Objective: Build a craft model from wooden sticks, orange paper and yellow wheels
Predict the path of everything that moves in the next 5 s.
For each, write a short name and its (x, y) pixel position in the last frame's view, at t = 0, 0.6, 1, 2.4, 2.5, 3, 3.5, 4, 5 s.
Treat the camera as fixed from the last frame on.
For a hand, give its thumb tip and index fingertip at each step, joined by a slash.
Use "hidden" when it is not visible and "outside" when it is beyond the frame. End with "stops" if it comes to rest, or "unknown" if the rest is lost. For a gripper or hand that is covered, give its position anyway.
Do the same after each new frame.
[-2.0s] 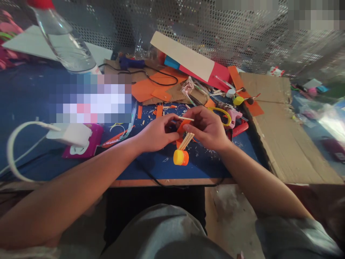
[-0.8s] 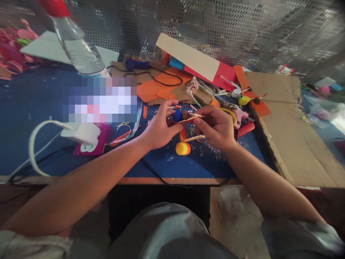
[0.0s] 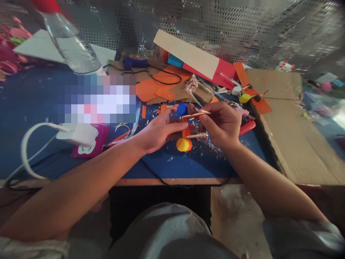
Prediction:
wooden stick model with bottle-cap wheels: (188, 127) (180, 127) (179, 126) (179, 126) (179, 126) (179, 127) (182, 126) (182, 125) (185, 126)
orange paper strip: (186, 125) (180, 122) (179, 122) (178, 122) (178, 122) (178, 123) (181, 122) stops
left hand: (191, 126)/(187, 112) (182, 124)/(183, 107) (179, 124)/(182, 102) (177, 122)/(179, 107) (177, 123)/(179, 108) (182, 123)/(181, 112) (183, 130)/(184, 111) (186, 127)/(184, 113) (185, 129)/(176, 126)
right hand: (198, 117)/(200, 115) (190, 127)/(188, 122) (188, 128)/(187, 124) (189, 125)/(193, 125) (188, 127)/(192, 126) (189, 125)/(192, 125) (192, 122)/(195, 123) (191, 125)/(193, 125) (189, 129)/(192, 129)

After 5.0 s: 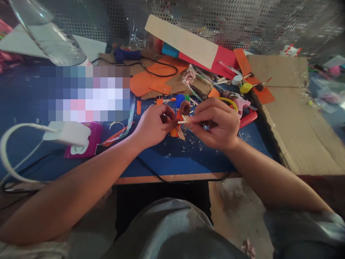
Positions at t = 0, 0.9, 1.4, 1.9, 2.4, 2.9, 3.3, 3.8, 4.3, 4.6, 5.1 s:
wooden stick model with bottle-cap wheels: (181, 121) (179, 120) (180, 127) (181, 128) (181, 129) (181, 130) (179, 131) stops
orange paper strip: (179, 118) (177, 118) (182, 117) (182, 118) (181, 119) (181, 123) (179, 128) stops
left hand: (182, 123)/(172, 121) (182, 123)/(178, 125) (184, 128)/(180, 131) (182, 130)/(182, 132) (183, 130)/(182, 133) (182, 133)/(182, 134) (182, 126)/(177, 133) (188, 124)/(176, 133) (186, 125)/(178, 133) (191, 126)/(179, 134) (181, 124)/(178, 132)
right hand: (186, 123)/(188, 123) (186, 119)/(188, 118) (186, 115)/(192, 101) (182, 116)/(193, 102) (183, 114)/(184, 110) (184, 115)/(186, 115) (182, 120)/(186, 121) (182, 122)/(185, 119) (183, 120)/(186, 114) (182, 121)/(184, 116) (184, 120)/(183, 120)

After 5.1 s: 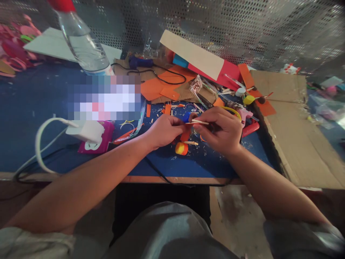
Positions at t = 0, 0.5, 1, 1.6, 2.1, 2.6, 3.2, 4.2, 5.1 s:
wooden stick model with bottle-cap wheels: (187, 134) (182, 126) (181, 122) (183, 122) (183, 123) (183, 122) (187, 130) (189, 130) (199, 139)
orange paper strip: (187, 132) (187, 113) (183, 108) (184, 109) (184, 113) (183, 114) (185, 133) (175, 114) hidden
pink hot glue gun: (244, 115) (244, 115) (244, 115) (244, 115) (267, 108) hidden hidden (245, 99) (266, 96)
left hand: (188, 128)/(186, 135) (188, 120)/(186, 125) (185, 112)/(184, 117) (189, 111)/(186, 117) (190, 111)/(186, 119) (189, 111)/(185, 117) (186, 128)/(185, 129) (171, 122)/(171, 117) (190, 134)/(197, 119)
right hand: (193, 124)/(192, 124) (206, 115)/(201, 105) (234, 86)/(227, 86) (258, 114)/(252, 112) unknown

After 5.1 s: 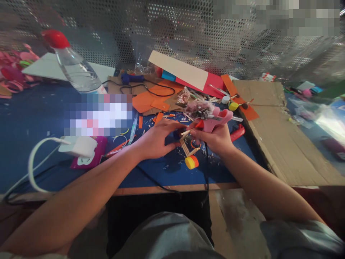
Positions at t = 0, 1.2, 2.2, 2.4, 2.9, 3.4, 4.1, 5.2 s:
wooden stick model with bottle-cap wheels: (188, 147) (182, 124) (174, 125) (177, 129) (182, 133) (183, 135) (182, 122) (189, 120)
pink hot glue gun: (212, 119) (206, 110) (213, 121) (214, 121) (214, 123) (213, 123) (215, 119) (224, 111)
left hand: (180, 143)/(185, 129) (170, 112)/(169, 111) (161, 107)/(164, 115) (165, 111)/(168, 118) (169, 113)/(173, 120) (169, 114)/(172, 122) (166, 110)/(169, 117) (186, 132)/(176, 125)
right hand: (188, 131)/(191, 129) (204, 128)/(197, 116) (196, 130)/(200, 134) (196, 131)/(199, 133) (193, 133)/(201, 138) (194, 132)/(200, 138) (196, 130)/(201, 134) (219, 113)/(206, 120)

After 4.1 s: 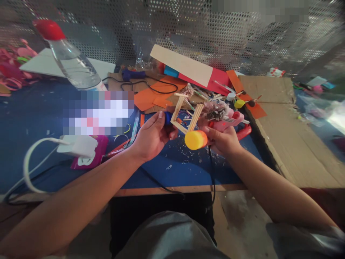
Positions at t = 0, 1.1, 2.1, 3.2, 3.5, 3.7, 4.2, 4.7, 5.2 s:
wooden stick model with bottle-cap wheels: (186, 121) (194, 118) (180, 114) (167, 107) (170, 108) stops
pink hot glue gun: (222, 117) (233, 109) (224, 113) (227, 113) (227, 116) (227, 118) (225, 118) (221, 120) (218, 120)
left hand: (169, 108)/(172, 115) (191, 131)/(180, 123) (187, 129)/(178, 121) (172, 120)/(166, 115) (175, 122)/(167, 115) stops
right hand: (202, 129)/(206, 134) (229, 111)/(212, 118) (204, 115)/(206, 120) (210, 119)/(214, 124) (209, 123)/(214, 131) (205, 125)/(212, 134) (210, 128)/(211, 131) (198, 127)/(206, 130) (204, 126)/(204, 127)

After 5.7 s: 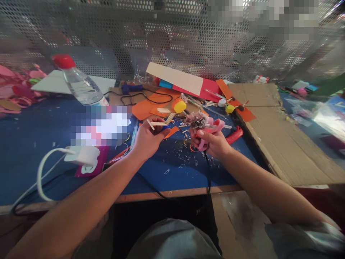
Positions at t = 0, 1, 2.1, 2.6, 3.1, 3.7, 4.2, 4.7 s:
pink hot glue gun: (206, 127) (207, 127) (206, 130) (209, 127) (209, 132) (201, 136) (195, 135) (201, 132)
right hand: (197, 132)/(197, 134) (194, 135)/(197, 136) (192, 139)/(192, 135) (189, 135)/(200, 139) (188, 142)/(189, 136) (193, 148)/(189, 144) (195, 149)/(184, 144) (188, 151)/(195, 149)

